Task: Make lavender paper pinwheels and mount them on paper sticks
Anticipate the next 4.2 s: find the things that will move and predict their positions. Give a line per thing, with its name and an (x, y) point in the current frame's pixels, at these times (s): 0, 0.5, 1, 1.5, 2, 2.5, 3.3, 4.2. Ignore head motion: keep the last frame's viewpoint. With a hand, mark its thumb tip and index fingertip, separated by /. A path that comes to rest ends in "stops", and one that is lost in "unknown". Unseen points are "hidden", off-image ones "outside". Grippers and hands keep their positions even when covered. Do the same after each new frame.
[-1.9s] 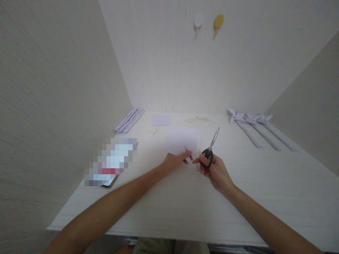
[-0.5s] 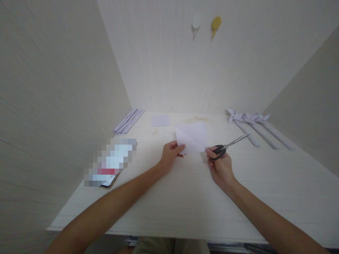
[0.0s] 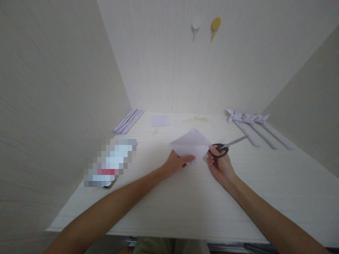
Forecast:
black-handled scissors: (228, 145) (212, 148) (209, 149) (211, 151) (212, 151) (213, 151) (208, 151) (194, 162)
creased lavender paper square: (192, 144) (186, 140) (185, 142) (185, 142) (186, 143) (185, 143) (173, 136) (168, 136)
left hand: (194, 155)/(190, 156) (192, 150)/(188, 154) (191, 151)/(188, 156) (191, 151)/(188, 156) (193, 153)/(190, 156) (192, 152)/(189, 155) (184, 144)/(184, 146) (179, 140)/(180, 141)
right hand: (208, 147)/(213, 150) (195, 156)/(201, 156) (193, 161)/(199, 158) (193, 161)/(199, 158) (193, 158)/(200, 158) (193, 157)/(201, 158) (197, 158)/(196, 161) (192, 169)/(204, 182)

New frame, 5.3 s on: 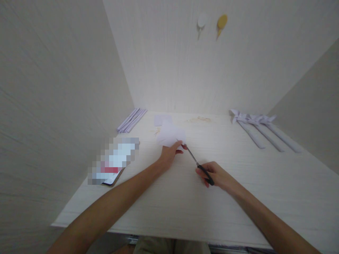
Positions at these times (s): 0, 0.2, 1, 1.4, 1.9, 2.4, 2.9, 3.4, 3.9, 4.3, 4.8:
black-handled scissors: (197, 163) (197, 163) (197, 163) (197, 163) (197, 163) (197, 163) (200, 158) (212, 151) stops
creased lavender paper square: (171, 135) (171, 135) (171, 136) (171, 136) (171, 137) (171, 136) (170, 136) (186, 143) stops
left hand: (183, 141)/(183, 142) (183, 141)/(183, 142) (183, 141)/(183, 142) (182, 141)/(183, 142) (182, 141)/(183, 142) (181, 141)/(182, 141) (182, 140)/(183, 142) (195, 153)/(194, 155) (195, 155)/(195, 156) (195, 153)/(194, 155) (196, 155)/(194, 158)
right hand: (194, 170)/(205, 181) (194, 170)/(205, 182) (194, 169)/(205, 183) (194, 168)/(205, 183) (195, 168)/(205, 183) (194, 169)/(205, 183) (198, 162)/(204, 177) (196, 158)/(201, 160) stops

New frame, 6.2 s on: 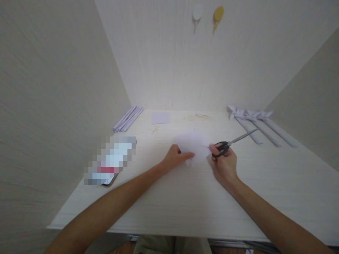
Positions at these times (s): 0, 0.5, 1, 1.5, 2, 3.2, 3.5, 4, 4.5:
black-handled scissors: (229, 144) (220, 145) (216, 146) (210, 149) (211, 149) (211, 149) (212, 149) (203, 149) (195, 159)
creased lavender paper square: (192, 145) (189, 141) (187, 141) (185, 141) (185, 142) (188, 143) (189, 143) (174, 135) (171, 134)
left hand: (194, 154)/(193, 153) (191, 149)/(190, 149) (193, 150)/(190, 148) (193, 150)/(189, 154) (193, 151)/(190, 154) (195, 154)/(192, 154) (194, 153)/(192, 156) (183, 140)/(183, 143) (182, 139)/(181, 141)
right hand: (210, 145)/(215, 148) (203, 148)/(207, 152) (198, 153)/(204, 154) (193, 160)/(199, 158) (192, 161)/(199, 158) (193, 158)/(201, 158) (193, 157)/(201, 157) (197, 152)/(196, 159) (193, 163)/(201, 173)

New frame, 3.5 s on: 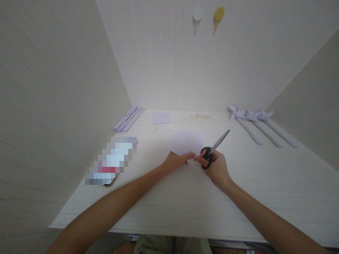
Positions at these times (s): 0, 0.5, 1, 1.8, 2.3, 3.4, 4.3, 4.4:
black-handled scissors: (212, 150) (203, 150) (195, 159) stops
creased lavender paper square: (189, 143) (174, 136) (171, 134) stops
left hand: (194, 153)/(192, 156) (183, 141)/(183, 143) (182, 140)/(181, 141) (180, 138)/(180, 140) (181, 139)/(182, 141) stops
right hand: (193, 157)/(201, 157) (197, 152)/(196, 160) (193, 163)/(201, 174) stops

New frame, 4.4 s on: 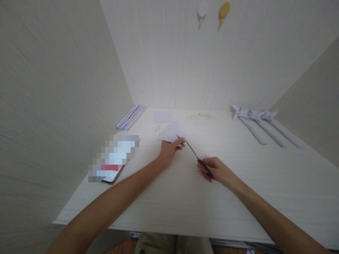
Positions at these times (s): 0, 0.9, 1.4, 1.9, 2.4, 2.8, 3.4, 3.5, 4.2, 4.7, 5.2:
black-handled scissors: (198, 159) (198, 159) (198, 159) (198, 158) (198, 158) (198, 158) (198, 158) (200, 155) (215, 146) stops
creased lavender paper square: (173, 132) (173, 132) (173, 132) (173, 132) (173, 132) (173, 132) (172, 132) (173, 132) (188, 142) stops
left hand: (184, 139)/(183, 140) (183, 138)/(181, 139) (183, 137)/(182, 140) (183, 138)/(183, 140) (184, 138)/(183, 140) (184, 138)/(183, 140) (183, 137)/(182, 139) (183, 137)/(182, 140) (198, 153)/(196, 158) stops
right hand: (195, 165)/(204, 175) (196, 164)/(203, 174) (195, 165)/(203, 174) (195, 163)/(203, 174) (195, 163)/(203, 173) (195, 164)/(204, 174) (195, 165)/(205, 174) (195, 164)/(205, 171) (198, 156)/(204, 154) stops

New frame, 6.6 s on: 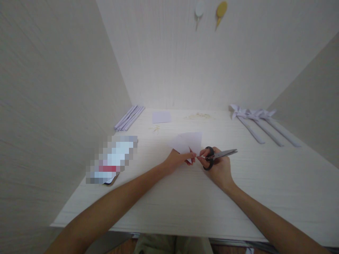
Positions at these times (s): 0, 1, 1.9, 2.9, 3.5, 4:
black-handled scissors: (217, 156) (217, 147) (215, 147) stops

